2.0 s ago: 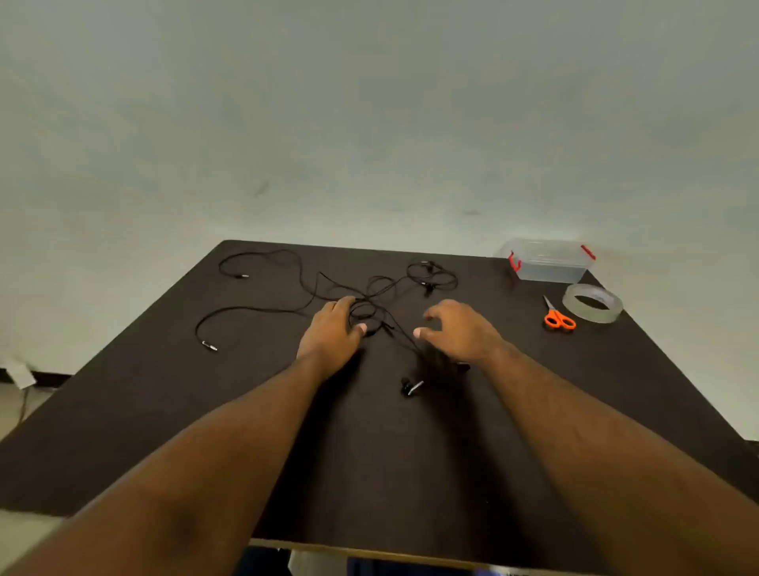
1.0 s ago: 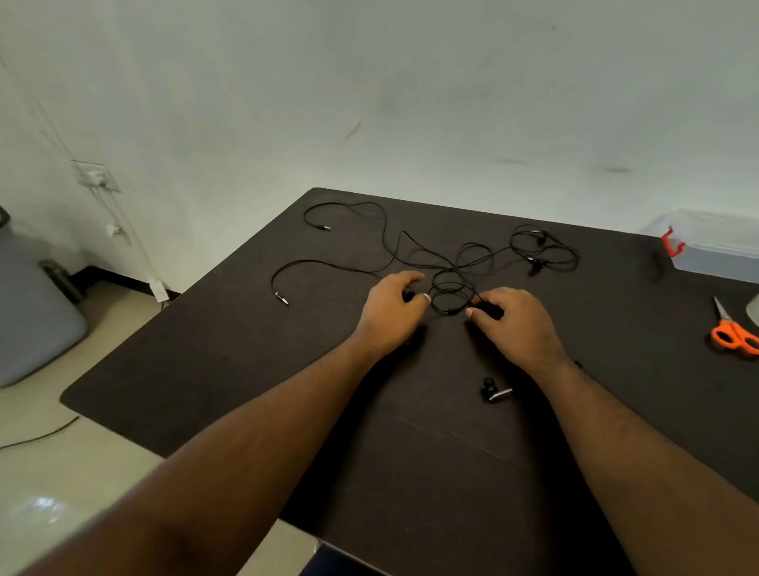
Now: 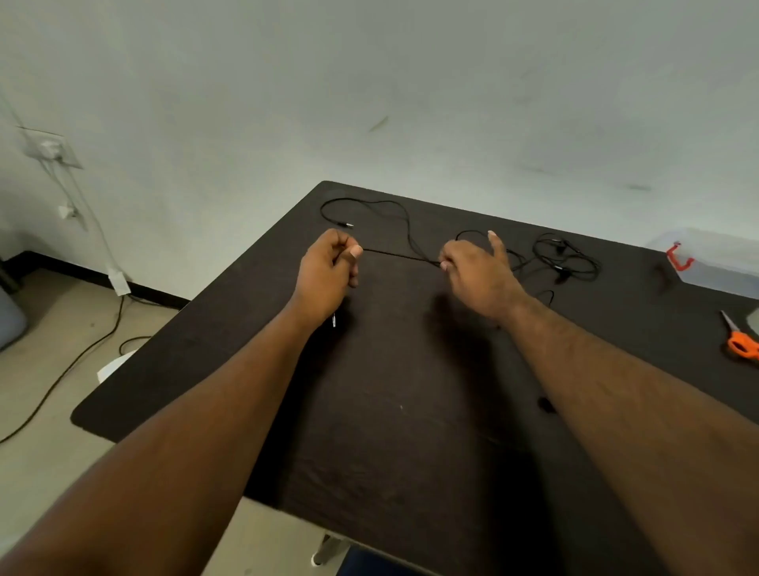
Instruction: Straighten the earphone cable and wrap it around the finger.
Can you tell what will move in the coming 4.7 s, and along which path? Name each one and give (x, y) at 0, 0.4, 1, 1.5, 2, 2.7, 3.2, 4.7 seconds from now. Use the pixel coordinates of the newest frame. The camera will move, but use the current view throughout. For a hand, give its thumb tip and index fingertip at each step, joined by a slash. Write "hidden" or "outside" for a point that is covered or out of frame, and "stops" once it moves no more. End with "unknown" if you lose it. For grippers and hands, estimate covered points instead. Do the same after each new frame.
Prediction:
black wired earphones: (427, 260) (541, 267) (560, 263) (522, 307) (518, 293) (519, 259) (525, 266) (539, 279)
left hand: (353, 247)/(356, 251) (428, 250)/(417, 258) (416, 240)/(413, 250) (425, 241)/(415, 221) (506, 282)/(503, 271) (419, 232)/(421, 233) (414, 242)/(416, 235) (482, 273)/(494, 220)
right hand: (449, 259)/(444, 265) (656, 273)/(650, 277) (646, 273)/(638, 272) (562, 273)/(556, 271) (531, 277)/(526, 277) (582, 279)/(582, 273) (603, 281)/(598, 280) (553, 282)/(551, 280)

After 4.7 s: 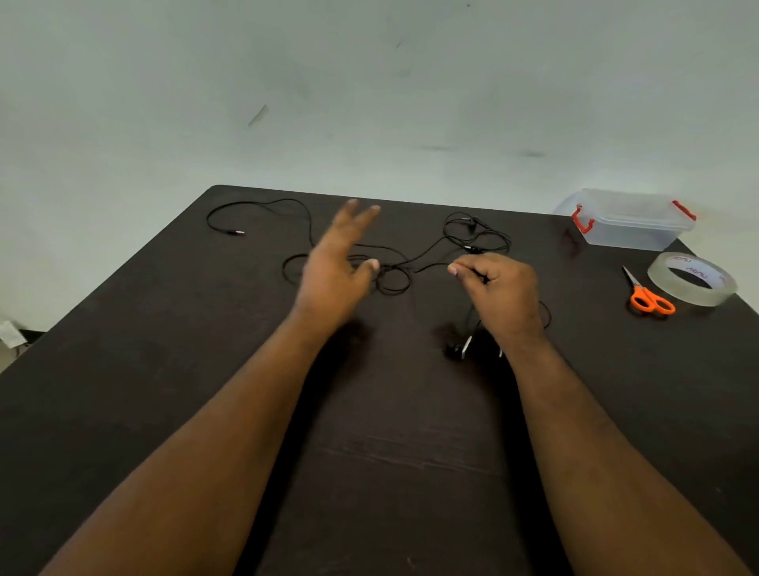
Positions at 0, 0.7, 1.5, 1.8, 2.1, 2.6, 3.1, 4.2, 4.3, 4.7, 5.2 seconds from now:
black wired earphones: (436, 265) (392, 247) (416, 277) (423, 283) (364, 246) (361, 245) (363, 248) (413, 269) (417, 265) (417, 255) (403, 263)
left hand: (377, 266)/(379, 207) (324, 231)/(328, 233) (408, 280)/(423, 250) (415, 281)/(420, 283) (321, 234)/(328, 236) (308, 231)/(314, 232) (301, 234)/(307, 236) (402, 261)/(401, 261) (393, 261)/(393, 259) (348, 243)/(347, 245) (382, 258)/(383, 262)
right hand: (453, 265)/(452, 263) (458, 263)/(465, 267) (420, 276)/(426, 285) (421, 279)/(425, 284) (457, 270)/(461, 270) (466, 270)/(469, 267) (476, 271)/(478, 268) (431, 269)/(433, 270) (448, 263)/(450, 263) (494, 256)/(496, 257) (410, 285)/(430, 231)

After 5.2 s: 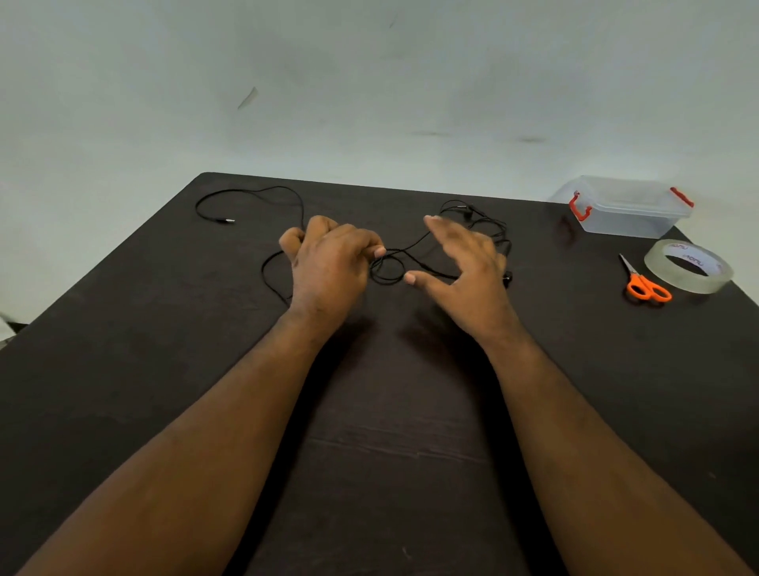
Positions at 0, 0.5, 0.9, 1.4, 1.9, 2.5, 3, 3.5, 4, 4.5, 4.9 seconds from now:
black wired earphones: (397, 252) (404, 252) (411, 236) (415, 233) (404, 257) (437, 242) (449, 239) (410, 248) (450, 224) (475, 217) (496, 192)
left hand: (376, 246)/(377, 250) (353, 235)/(354, 240) (321, 229)/(324, 233) (308, 230)/(313, 232) (389, 252)/(391, 257) (353, 235)/(356, 241) (345, 227)/(352, 230) (393, 240)/(394, 243) (335, 216)/(332, 222) (305, 204)/(315, 206) (265, 196)/(272, 203)
right hand: (405, 274)/(425, 219) (447, 253)/(444, 256) (496, 234)/(493, 243) (519, 234)/(515, 236) (400, 261)/(401, 240) (491, 238)/(490, 240) (483, 241)/(492, 225) (414, 252)/(414, 239) (504, 224)/(503, 212) (520, 226)/(514, 222) (569, 200)/(565, 194)

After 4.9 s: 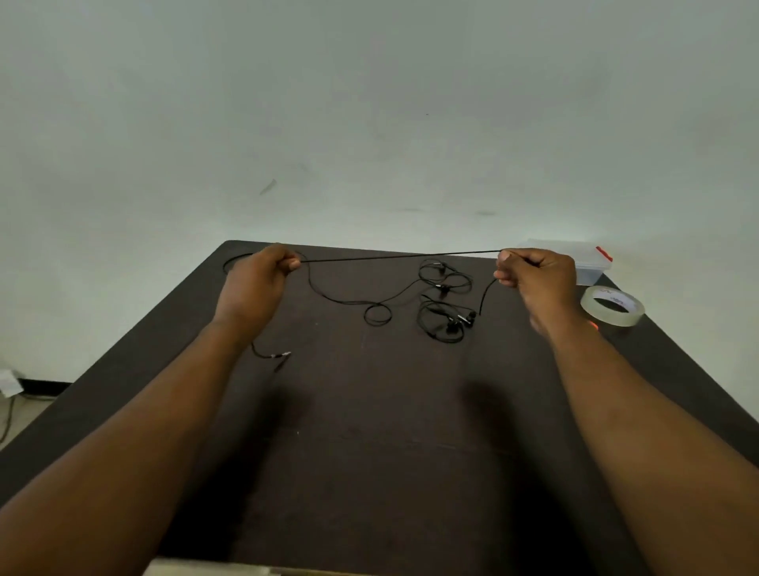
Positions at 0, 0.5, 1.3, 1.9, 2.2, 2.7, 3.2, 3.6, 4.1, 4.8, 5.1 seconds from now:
black wired earphones: (451, 253) (386, 266) (466, 287) (436, 316) (384, 296) (419, 272) (386, 246) (398, 261) (424, 312) (369, 256) (421, 297)
left hand: (291, 258)/(295, 263) (376, 257)/(377, 265) (325, 253)/(327, 266) (381, 251)/(394, 237) (348, 220)/(347, 197) (403, 293)/(426, 277) (380, 199)/(392, 172) (394, 262)/(407, 247) (424, 298)/(454, 293) (350, 222)/(379, 217) (416, 246)/(443, 269)
right hand: (503, 258)/(500, 254) (385, 275)/(389, 256) (483, 237)/(480, 234) (423, 286)/(420, 284) (396, 314)/(386, 309) (429, 242)/(423, 241) (387, 282)/(376, 285) (397, 263)/(388, 262) (423, 263)/(425, 252) (400, 278)/(400, 284) (432, 202)/(428, 205)

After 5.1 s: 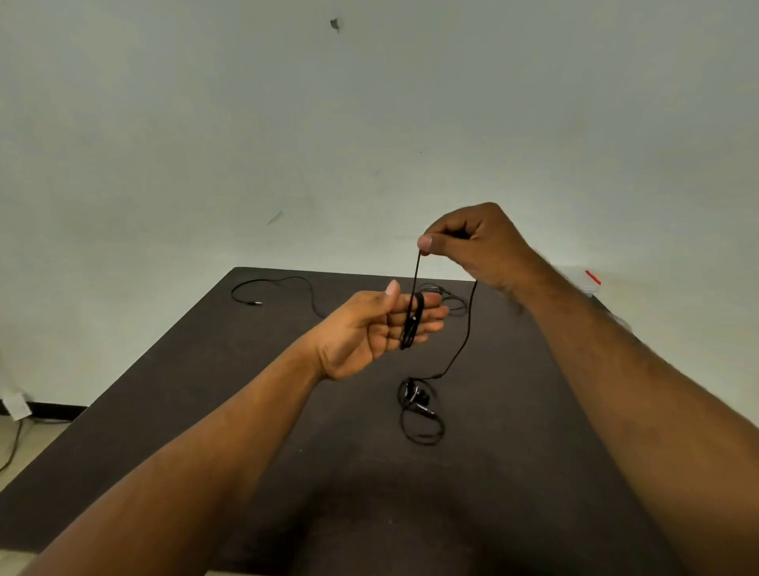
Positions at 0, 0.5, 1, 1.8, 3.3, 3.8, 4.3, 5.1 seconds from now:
black wired earphones: (412, 323) (371, 259) (394, 316) (369, 230) (402, 328) (422, 306) (374, 254) (394, 335)
left hand: (405, 279)/(432, 297) (338, 229)/(378, 225) (396, 291)/(419, 305) (324, 189)/(380, 200) (417, 297)/(425, 336) (426, 287)/(456, 304) (368, 234)/(384, 228) (398, 266)/(418, 328)
right hand: (420, 240)/(415, 243) (388, 323)/(385, 345) (408, 294)/(413, 291) (399, 301)/(395, 317) (409, 334)/(415, 328) (428, 280)/(447, 303) (381, 324)/(372, 327) (405, 334)/(395, 324)

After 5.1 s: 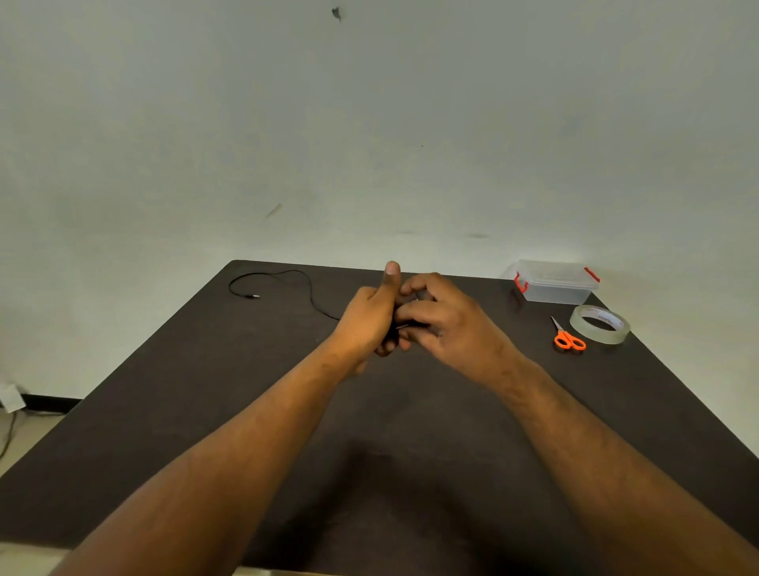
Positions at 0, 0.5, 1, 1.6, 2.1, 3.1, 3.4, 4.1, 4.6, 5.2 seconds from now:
black wired earphones: (394, 329) (388, 336) (387, 332) (389, 335) (385, 339) (385, 338) (389, 338) (392, 344) (403, 353) (404, 354)
left hand: (399, 259)/(418, 323) (382, 286)/(398, 332) (385, 303)/(386, 330) (383, 292)/(372, 333) (372, 288)/(375, 311) (375, 292)/(365, 301) (381, 295)/(370, 304) (392, 324)/(384, 321) (398, 337)/(395, 325) (386, 330)/(393, 319)
right hand: (405, 328)/(395, 318) (398, 344)/(395, 335) (394, 338)/(405, 316) (384, 343)/(381, 331) (389, 341)/(378, 323) (382, 344)/(387, 326) (384, 342)/(389, 325) (400, 343)/(398, 323) (410, 355)/(414, 350) (411, 350)/(418, 361)

